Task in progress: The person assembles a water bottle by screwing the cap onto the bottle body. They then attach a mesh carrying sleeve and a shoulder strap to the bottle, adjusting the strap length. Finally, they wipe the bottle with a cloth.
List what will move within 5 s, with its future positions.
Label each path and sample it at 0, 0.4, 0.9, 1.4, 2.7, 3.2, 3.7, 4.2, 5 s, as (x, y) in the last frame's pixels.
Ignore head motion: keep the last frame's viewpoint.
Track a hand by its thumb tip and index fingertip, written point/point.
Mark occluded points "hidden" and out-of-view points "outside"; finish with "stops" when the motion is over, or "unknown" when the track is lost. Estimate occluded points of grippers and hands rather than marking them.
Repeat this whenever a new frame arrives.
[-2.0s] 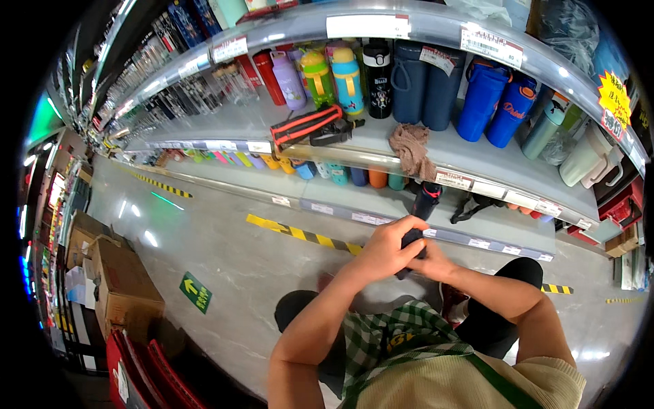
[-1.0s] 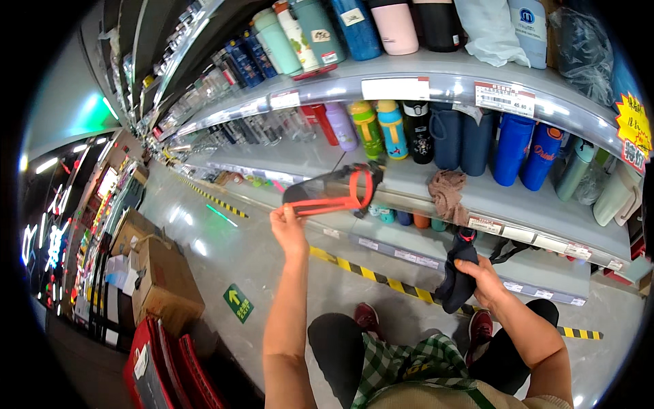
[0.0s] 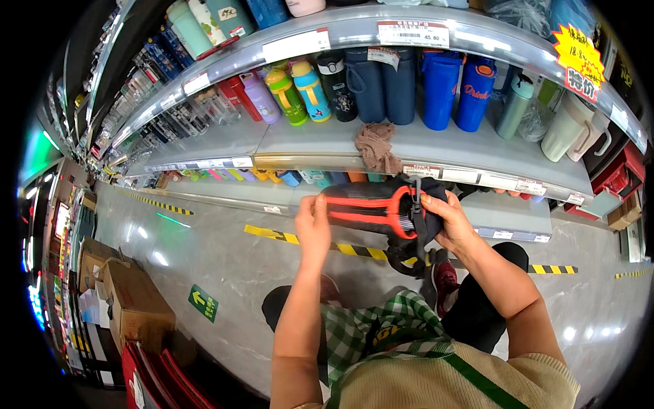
black mesh bottle sleeve with red trim and strap: (368, 210) (352, 206) (357, 219) (390, 202) (346, 239) (342, 223) (342, 225) (341, 225) (332, 206)
dark navy cloth: (427, 213) (419, 199) (425, 202) (423, 202) (405, 205) (390, 236) (395, 225) (465, 168) (467, 151)
left hand: (321, 196)/(323, 204) (305, 202)/(309, 213) (309, 203)/(311, 213) (345, 216)/(347, 216) (406, 260)/(408, 226) (394, 265)/(391, 233) (395, 260)/(382, 204) (395, 262)/(376, 197) (389, 249)/(396, 234)
right hand: (424, 199)/(414, 194) (424, 187)/(409, 176) (426, 196)/(413, 177) (424, 187)/(414, 177) (417, 206)/(402, 199) (399, 257)/(397, 248) (404, 257)/(407, 246) (484, 136)/(485, 137) (390, 234)/(390, 223)

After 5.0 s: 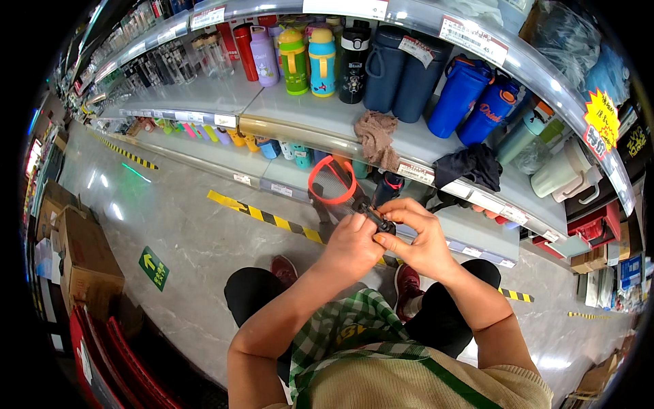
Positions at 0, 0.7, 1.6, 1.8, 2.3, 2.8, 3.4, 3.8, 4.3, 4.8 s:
black mesh bottle sleeve with red trim and strap: (337, 190) (384, 218) (389, 228) (394, 225) (411, 205) (413, 210) (379, 213) (391, 192) (399, 200) (396, 193)
left hand: (374, 246)/(385, 232) (381, 249)/(376, 222) (374, 230)/(362, 188) (366, 223)/(372, 199) (365, 209)/(384, 203) (384, 227)/(383, 213) (361, 218)/(353, 212) (362, 228)/(346, 181) (249, 24)/outside outside
right hand: (384, 233)/(387, 220) (419, 202)/(411, 200) (443, 196)/(436, 188) (446, 190)/(439, 179) (454, 180)/(452, 178) (451, 172)/(438, 175) (403, 222)/(404, 200) (427, 210)/(433, 188) (421, 215)/(425, 196) (418, 210)/(423, 193)

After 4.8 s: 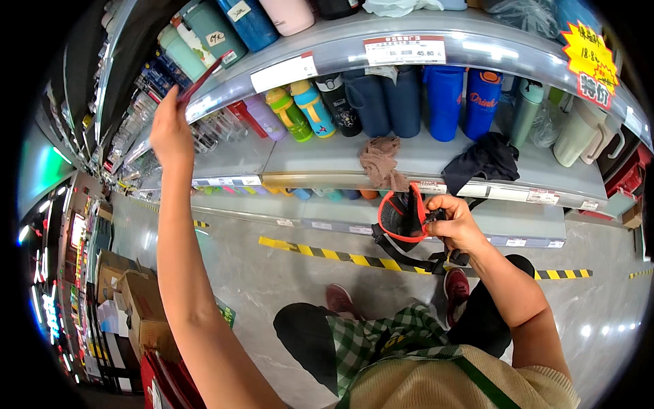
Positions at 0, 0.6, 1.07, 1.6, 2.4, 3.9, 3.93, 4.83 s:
black mesh bottle sleeve with red trim and strap: (402, 218) (397, 224) (401, 214) (400, 231) (411, 253) (411, 247) (412, 244) (421, 243)
phone in a dark red case: (199, 82) (350, 233) (371, 231) (399, 232) hidden (412, 247) (413, 244) (422, 246)
left hand: (184, 101)/(178, 88) (324, 246)/(327, 236) (366, 242)/(369, 239) (403, 257)/(394, 240) (407, 275)/(413, 251) (375, 250)/(368, 238) (375, 251)/(368, 239) (387, 259)/(384, 252)
right hand: (428, 228)/(428, 210) (410, 232)/(410, 226) (403, 245)/(402, 242) (415, 237)/(421, 233) (409, 251)/(413, 238) (439, 241)/(425, 215) (442, 238)/(428, 211) (457, 235)/(443, 202)

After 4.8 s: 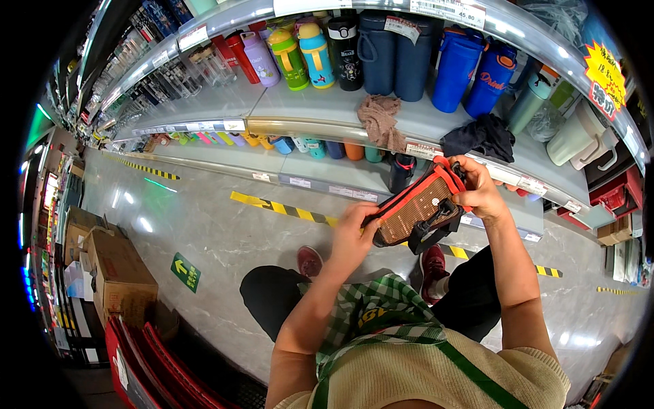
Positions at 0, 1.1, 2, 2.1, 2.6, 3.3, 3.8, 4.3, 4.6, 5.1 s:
black mesh bottle sleeve with red trim and strap: (417, 204) (402, 199) (414, 206) (420, 213) (413, 215) (402, 230) (396, 232) (380, 266) (365, 250) (363, 236)
left hand: (376, 218)/(374, 210) (379, 220)/(396, 199) (406, 249)/(402, 203) (406, 253)/(405, 207) (391, 260)/(396, 216) (347, 209)/(364, 210) (372, 251)/(383, 212) (338, 206)/(358, 197) (335, 201)/(351, 191) (299, 202)/(304, 163)
right hand: (455, 200)/(445, 166) (425, 224)/(438, 213) (443, 195)/(455, 204) (457, 181)/(470, 190) (446, 221)/(451, 166) (429, 221)/(416, 207) (419, 216)/(413, 206) (396, 221)/(383, 225) (370, 261)/(366, 256) (386, 217)/(387, 200)

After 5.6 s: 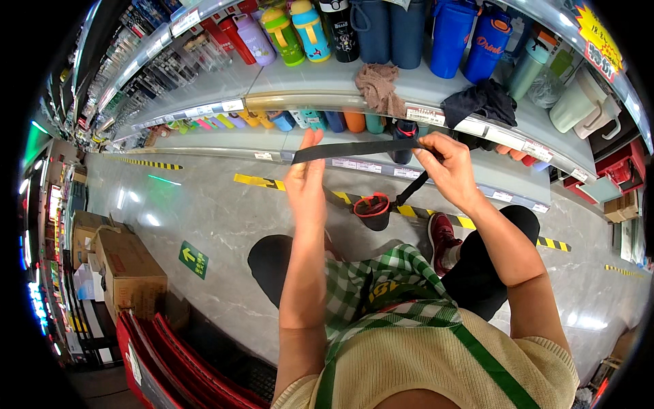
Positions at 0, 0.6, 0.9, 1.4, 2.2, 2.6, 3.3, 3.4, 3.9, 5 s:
black mesh bottle sleeve with red trim and strap: (373, 211) (378, 193) (380, 201) (384, 205) (364, 193) (378, 202) (290, 194) (263, 197) (301, 340) (318, 360)
left hand: (317, 154)/(305, 132) (348, 152)/(320, 121) (353, 156)/(332, 121) (348, 155)/(332, 123) (355, 161)/(352, 131) (347, 154)/(338, 126) (141, 183)/(134, 153) (101, 234)/(94, 221) unknown
right hand: (416, 154)/(419, 145) (413, 158)/(413, 148) (415, 153)/(416, 143) (411, 161)/(412, 147) (405, 156)/(403, 143) (403, 162)/(401, 148) (402, 161)/(403, 148) (403, 161)/(403, 149) (400, 175)/(397, 167) (408, 201)/(400, 195)

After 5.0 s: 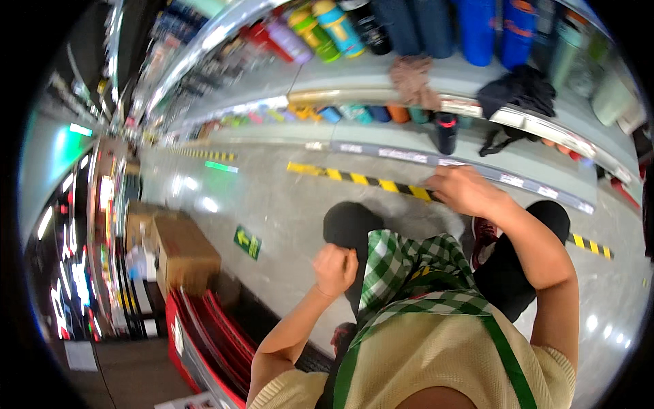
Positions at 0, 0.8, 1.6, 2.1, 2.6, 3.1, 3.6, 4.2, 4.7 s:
black mesh bottle sleeve with red trim and strap: (343, 338) (333, 337) (334, 326) (319, 315) (328, 323) (315, 271) (281, 269) (323, 112) (392, 199)
left hand: (353, 257)/(349, 257) (360, 333)/(367, 325) (311, 273)/(314, 266) (335, 363)/(345, 352) (305, 387)/(321, 382) (156, 337)/(155, 317) (86, 209)/(92, 142) unknown
right hand: (443, 194)/(437, 187) (448, 205)/(439, 194) (453, 196)/(446, 185) (454, 195)/(448, 185) (454, 200)/(448, 191) (437, 205)/(432, 197) (423, 192)/(418, 186) (402, 135)/(386, 151) (410, 145)/(391, 142)

